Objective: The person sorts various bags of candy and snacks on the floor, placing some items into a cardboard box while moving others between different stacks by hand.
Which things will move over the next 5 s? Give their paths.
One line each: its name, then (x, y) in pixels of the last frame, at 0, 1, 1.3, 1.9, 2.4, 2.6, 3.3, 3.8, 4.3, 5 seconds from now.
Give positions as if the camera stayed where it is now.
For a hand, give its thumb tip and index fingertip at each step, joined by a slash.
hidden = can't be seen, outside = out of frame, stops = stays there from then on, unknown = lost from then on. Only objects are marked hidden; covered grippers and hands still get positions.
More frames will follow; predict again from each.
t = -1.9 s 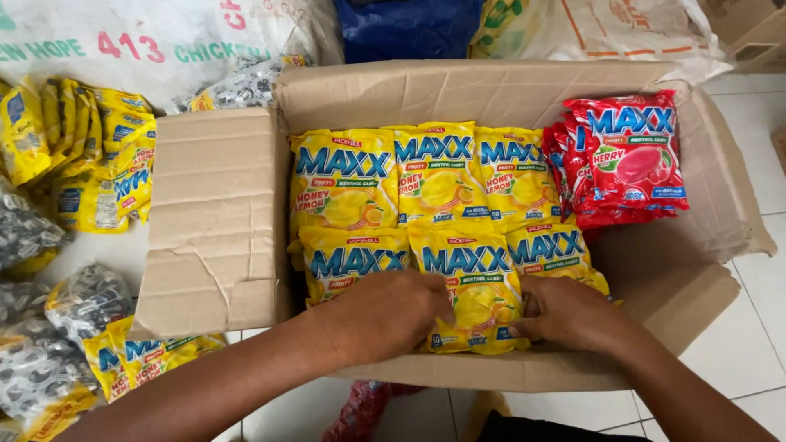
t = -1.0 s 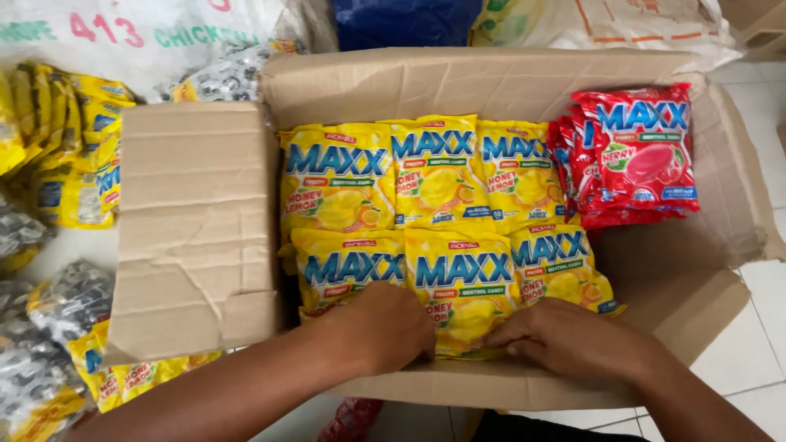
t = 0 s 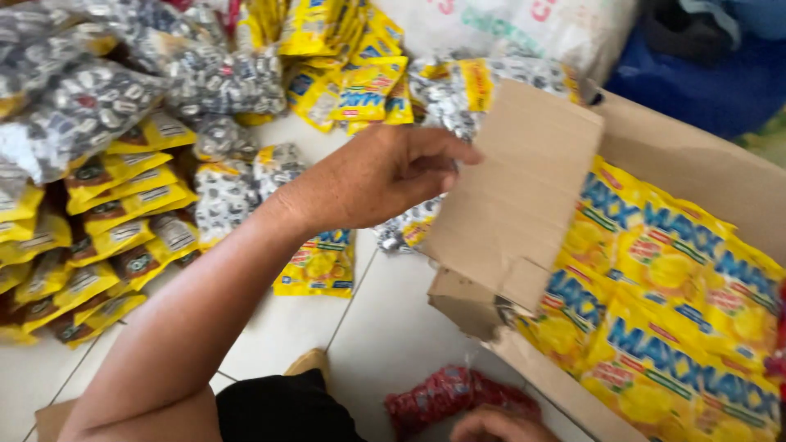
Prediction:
yellow MAXX honey lemon candy bag: (319, 260) (314, 247) (320, 245) (333, 281) (326, 280) (327, 279) (249, 229) (410, 242) outside outside
left hand: (452, 186)/(472, 162) (300, 274)/(282, 286) (308, 270)/(300, 271) (311, 309)/(318, 293) (318, 294)/(321, 289) (319, 294)/(321, 289) (264, 217)/(281, 198) (334, 263)/(347, 230) (637, 384)/(660, 335) (715, 424)/(699, 319)
right hand: outside/(454, 441) (342, 289)/(350, 273) (341, 300)/(347, 280) (359, 299)/(364, 291) (346, 304)/(352, 277) (347, 301)/(348, 277) (335, 291)/(311, 239) (468, 380)/(477, 336) (775, 431)/(766, 360) outside

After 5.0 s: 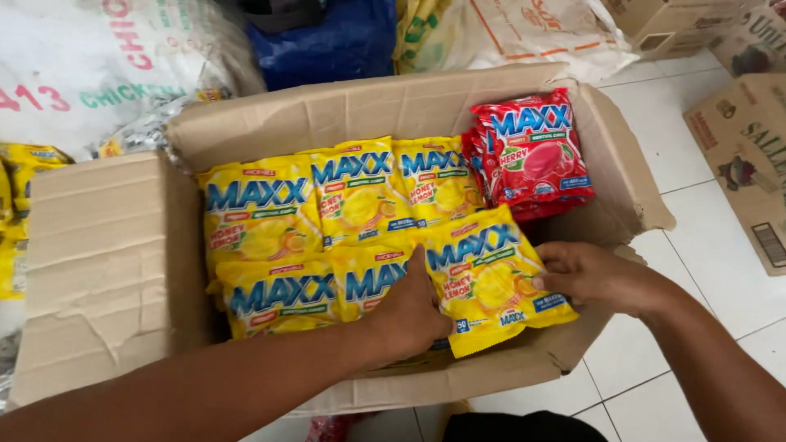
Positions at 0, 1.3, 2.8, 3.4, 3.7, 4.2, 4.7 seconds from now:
yellow MAXX honey lemon candy bag: (491, 277) (507, 284) hidden hidden hidden hidden hidden
yellow MAXX honey lemon candy bag: (29, 412) (29, 412) (63, 400) (91, 404) (76, 405) (83, 428) (67, 432)
left hand: (451, 328)/(415, 247) (479, 348)/(477, 341) (52, 433)/outside (105, 426)/(103, 423) (89, 433)/(97, 419) (57, 411)/(77, 407) (39, 414)/(58, 418)
right hand: (532, 285)/(522, 270) (549, 291)/(552, 278) (153, 398)/(167, 371) (159, 391)/(165, 381) (148, 397)/(154, 379) (146, 409)/(141, 400) (135, 425)/(132, 405)

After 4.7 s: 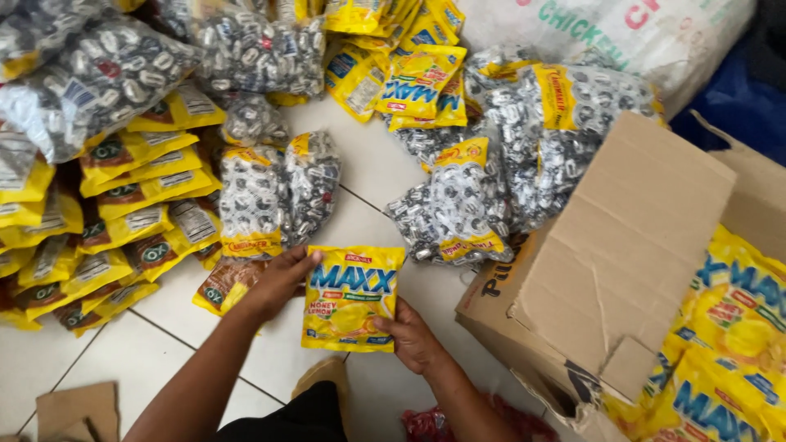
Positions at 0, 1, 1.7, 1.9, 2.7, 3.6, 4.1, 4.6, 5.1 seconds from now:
yellow MAXX honey lemon candy bag: (352, 298) (506, 360) outside outside outside outside outside outside outside
left hand: (317, 255)/(320, 263) (349, 346)/(371, 301) outside (768, 351)/(741, 306) (736, 340)/(715, 309) (715, 387)/(738, 356) (697, 380)/(705, 359) outside/(748, 430) (464, 326)/(466, 319)
right hand: (374, 319)/(369, 296) outside/(612, 435) outside outside (768, 405)/outside (750, 431)/outside (732, 417)/(770, 379) outside (448, 367)/(465, 305)

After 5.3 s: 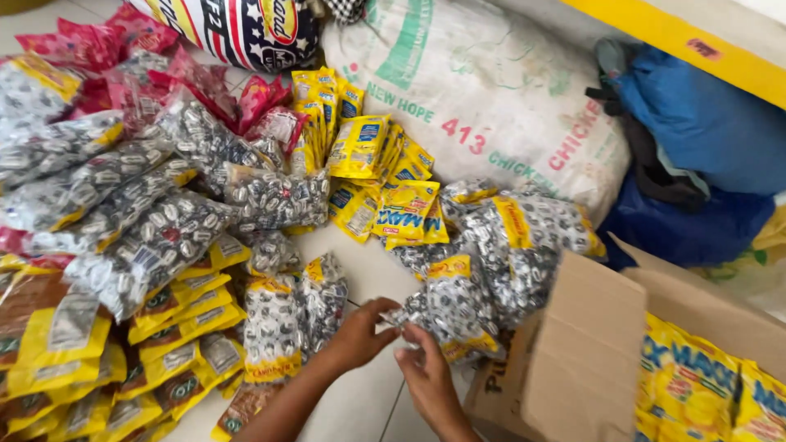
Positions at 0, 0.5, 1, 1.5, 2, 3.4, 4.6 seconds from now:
small bunch of yellow MAXX candy bags: (409, 212) (399, 206) (397, 216) (387, 333) (406, 405) stops
stack of yellow MAXX candy bags: (364, 147) (364, 147) (364, 147) (364, 147) (364, 147) (337, 156) (261, 261)
bunch of yellow MAXX candy bags: (359, 206) (359, 206) (359, 206) (359, 206) (359, 206) (391, 181) (344, 171)
left hand: (400, 333)/(400, 313) (393, 250)/(400, 221) (387, 244)/(392, 231) (368, 356)/(371, 326) (381, 200)/(352, 167) (361, 205)/(348, 180) (368, 216)/(345, 207)
right hand: (399, 356)/(408, 327) (411, 229)/(437, 215) (410, 239)/(415, 237) (394, 350)/(399, 347) (403, 197)/(400, 205) (387, 197)/(396, 182) (370, 206)/(392, 179)

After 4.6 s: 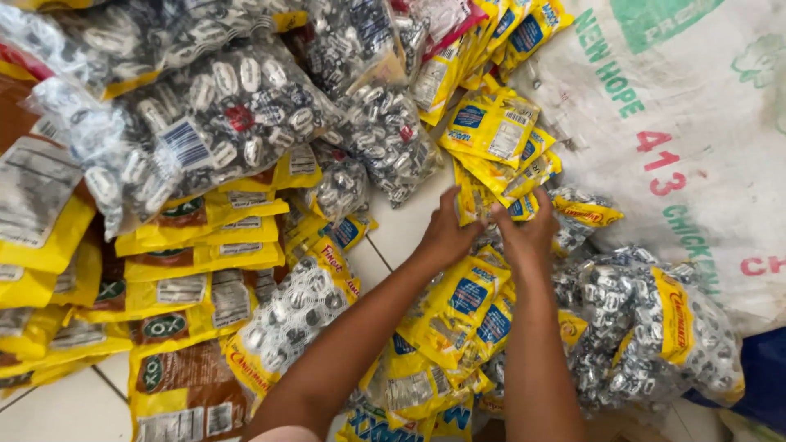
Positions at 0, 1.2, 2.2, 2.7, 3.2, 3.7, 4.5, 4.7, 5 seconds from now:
bunch of yellow MAXX candy bags: (497, 147) (480, 227) (460, 289) stops
yellow MAXX honey lemon candy bag: (338, 233) (338, 233) (334, 247) (350, 267) (456, 358) (465, 401) outside outside outside
left hand: (487, 225)/(456, 187) (458, 278)/(444, 239) (356, 298)/(340, 287) (361, 319)/(339, 270) (429, 412)/(439, 374) (435, 410)/(437, 362) outside/(480, 428) outside outside
right hand: (494, 210)/(542, 190) (474, 272)/(483, 262) (363, 233)/(358, 236) (367, 294)/(367, 301) (452, 414)/(462, 415) (460, 411)/(511, 378) outside outside outside

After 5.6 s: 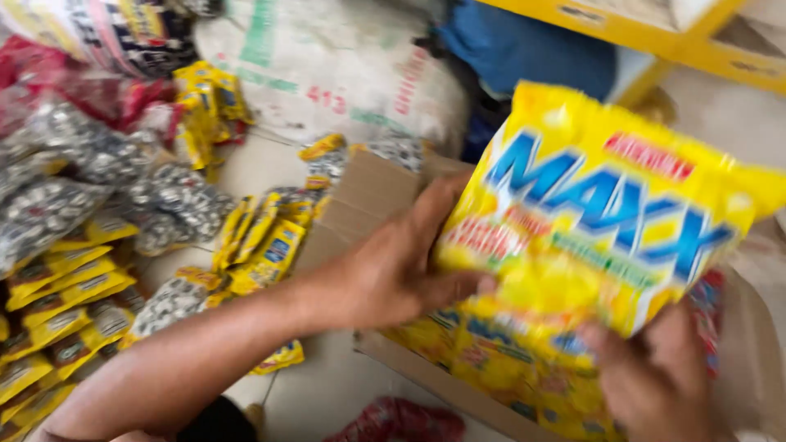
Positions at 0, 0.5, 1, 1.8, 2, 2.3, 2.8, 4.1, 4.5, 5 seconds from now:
small bunch of yellow MAXX candy bags: (280, 357) (280, 357) (280, 357) (280, 357) (280, 357) (280, 357) (280, 357) (304, 333) (297, 347) (297, 370)
yellow MAXX honey lemon candy bag: (589, 221) (659, 247) (583, 276) (585, 278) (591, 286) (590, 282) (586, 286) (573, 276) stops
left hand: (490, 284)/(489, 181) (604, 278)/(598, 230) (554, 299)/(542, 265) (552, 295)/(538, 260) (560, 304)/(548, 266) (558, 307)/(552, 271) (530, 304)/(536, 285) (286, 370)/(296, 349) (306, 353)/(310, 343) (290, 367)/(304, 353)
right hand: (578, 322)/(604, 242) (684, 302)/(690, 262) (611, 313)/(613, 277) (623, 311)/(638, 278) (622, 317)/(625, 292) (604, 329)/(611, 298) (601, 334)/(607, 299) (308, 369)/(310, 364) (307, 362)/(307, 363) (317, 360)/(321, 352)

